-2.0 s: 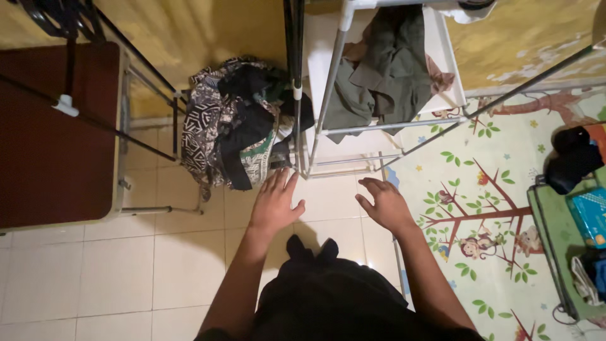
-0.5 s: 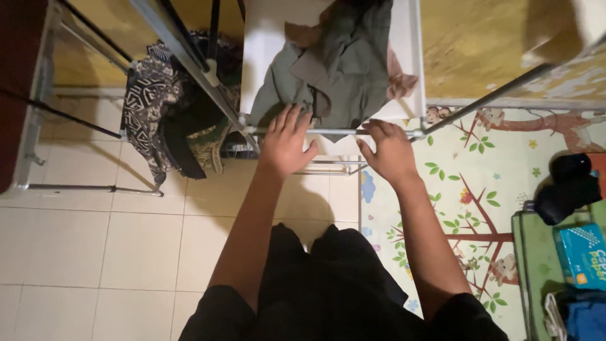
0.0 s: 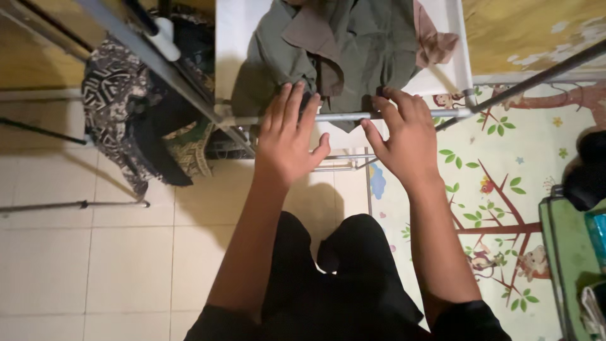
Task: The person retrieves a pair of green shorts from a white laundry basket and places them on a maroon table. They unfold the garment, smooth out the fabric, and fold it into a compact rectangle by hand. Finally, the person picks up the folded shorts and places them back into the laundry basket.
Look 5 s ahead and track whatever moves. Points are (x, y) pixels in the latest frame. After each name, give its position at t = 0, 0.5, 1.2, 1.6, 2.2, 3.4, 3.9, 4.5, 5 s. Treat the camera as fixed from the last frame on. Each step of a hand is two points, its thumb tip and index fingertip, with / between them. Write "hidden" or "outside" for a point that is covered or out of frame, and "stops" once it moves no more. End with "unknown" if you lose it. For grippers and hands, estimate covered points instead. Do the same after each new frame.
green shorts bundled with pink cloth: (336, 52) (336, 52) (336, 52) (347, 83) (357, 75) (332, 126) (334, 133) (320, 177) (281, 237)
left hand: (324, 132)/(315, 95) (330, 122)/(319, 86) (346, 132)/(323, 69) (332, 137)/(328, 86) (340, 123)/(359, 90) (316, 163)/(338, 138) (298, 173)/(325, 141) (263, 216)/(296, 175) (238, 248)/(267, 223)
right hand: (365, 121)/(376, 99) (361, 112)/(378, 88) (355, 138)/(381, 73) (363, 128)/(384, 117) (348, 134)/(390, 68) (360, 180)/(359, 125) (352, 198)/(360, 142) (315, 234)/(344, 186) (279, 264)/(279, 211)

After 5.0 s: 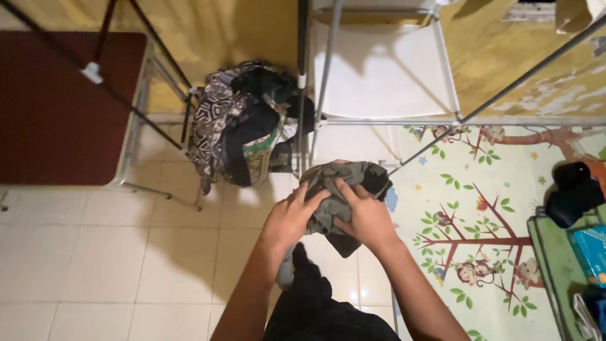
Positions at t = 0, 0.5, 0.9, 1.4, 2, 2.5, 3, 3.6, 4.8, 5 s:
green shorts bundled with pink cloth: (341, 194) (283, 218) (251, 221) (222, 214) (200, 198) (169, 189) (151, 193) (124, 189) (27, 171) (15, 170)
left hand: (301, 211)/(326, 189) (260, 245)/(272, 210) (229, 236)/(247, 208) (204, 234)/(217, 201) (185, 221)/(194, 187) (165, 208)/(168, 176) (146, 211)/(144, 177) (122, 213)/(116, 176) (25, 193)/(6, 154) (12, 191)/outside
right hand: (334, 221)/(337, 178) (285, 238)/(284, 200) (258, 242)/(261, 202) (233, 232)/(235, 194) (208, 217)/(210, 179) (186, 207)/(190, 168) (172, 211)/(174, 171) (145, 206)/(143, 167) (48, 188)/(52, 146) (39, 186)/(37, 143)

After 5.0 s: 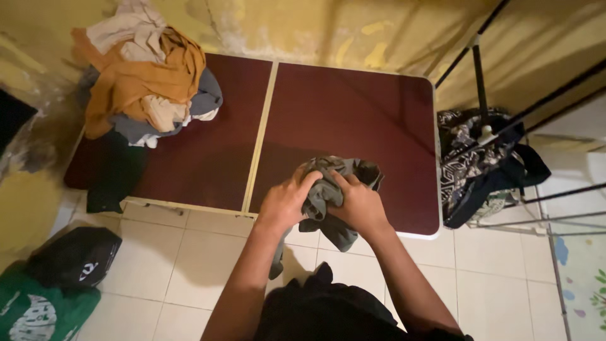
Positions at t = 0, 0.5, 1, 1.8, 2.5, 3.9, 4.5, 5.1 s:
green shorts bundled with pink cloth: (331, 194) (321, 192) (312, 184) (295, 179) (265, 162) (260, 137) (269, 149) (269, 149)
left hand: (312, 212)/(317, 175) (302, 207)/(307, 174) (292, 205)/(302, 167) (275, 199)/(283, 163) (239, 186)/(250, 147) (244, 169)/(246, 129) (248, 193)/(240, 154) (271, 231)/(265, 197)
right hand: (329, 209)/(332, 169) (318, 208)/(321, 168) (314, 202)/(319, 161) (298, 199)/(301, 159) (265, 182)/(269, 142) (258, 171)/(263, 132) (269, 198)/(299, 154) (309, 222)/(325, 189)

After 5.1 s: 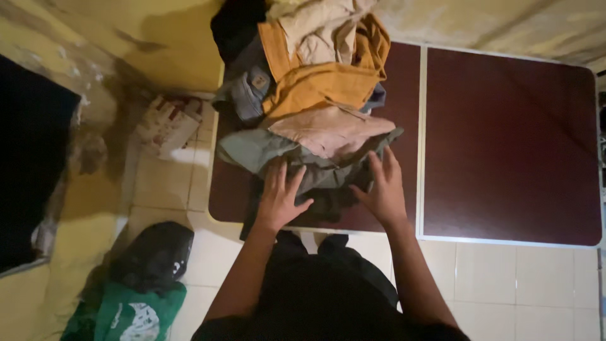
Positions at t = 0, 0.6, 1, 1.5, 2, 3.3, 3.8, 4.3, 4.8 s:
green shorts bundled with pink cloth: (320, 156) (322, 153) (328, 156) (329, 162) (327, 168) (350, 185) (366, 166) (387, 160) (399, 162)
left hand: (311, 200)/(303, 165) (315, 189)/(308, 162) (329, 179)/(331, 145) (328, 185)/(334, 150) (324, 187)/(332, 159) (351, 188)/(362, 155) (368, 162)/(371, 143) (379, 164)/(388, 144) (394, 144)/(391, 135)
right hand: (352, 189)/(371, 152) (348, 176)/(341, 161) (350, 176)/(350, 153) (353, 184)/(354, 161) (360, 193)/(351, 164) (391, 188)/(396, 175) (406, 159)/(405, 134) (424, 166)/(406, 145) (443, 158)/(434, 144)

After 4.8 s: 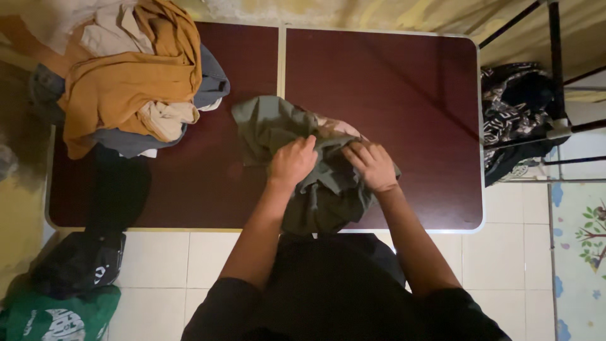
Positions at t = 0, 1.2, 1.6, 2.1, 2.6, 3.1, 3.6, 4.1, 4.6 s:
green shorts bundled with pink cloth: (315, 166) (305, 171) (310, 162) (320, 161) (323, 158) (320, 154) (320, 152) (309, 151) (308, 152)
left hand: (314, 149)/(311, 140) (300, 149)/(303, 144) (316, 141)/(307, 135) (311, 155)/(316, 145) (292, 167)/(297, 161) (335, 155)/(327, 150) (298, 159)/(307, 154) (314, 141)/(314, 137) (281, 120)/(284, 115)
right hand: (355, 161)/(344, 148) (339, 160)/(332, 151) (347, 127)/(343, 121) (346, 155)/(332, 142) (378, 124)/(370, 119) (353, 148)/(346, 137) (370, 128)/(367, 124) (329, 146)/(330, 134) (359, 125)/(358, 122)

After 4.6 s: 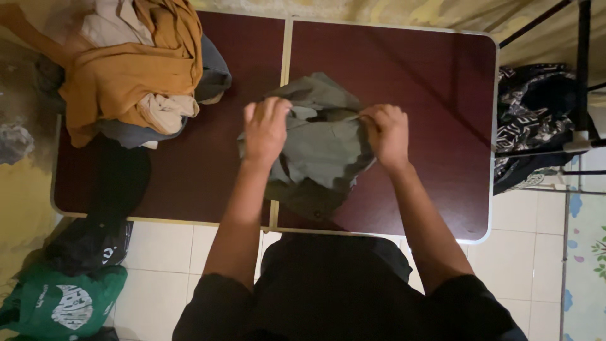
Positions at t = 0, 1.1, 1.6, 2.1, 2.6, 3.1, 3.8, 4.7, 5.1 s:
left hand: (284, 110)/(288, 104) (305, 132)/(305, 130) (309, 149)/(308, 145) (322, 150)/(326, 141) (305, 135)/(301, 128) (306, 149)/(299, 141) (329, 167)/(319, 153) (299, 136)/(309, 124) (304, 118)/(314, 98)
right hand: (364, 118)/(364, 115) (346, 128)/(345, 123) (370, 129)/(373, 127) (350, 137)/(343, 130) (366, 125)/(366, 119) (376, 130)/(378, 105) (356, 148)/(359, 134) (390, 124)/(379, 111) (393, 112)/(394, 109)

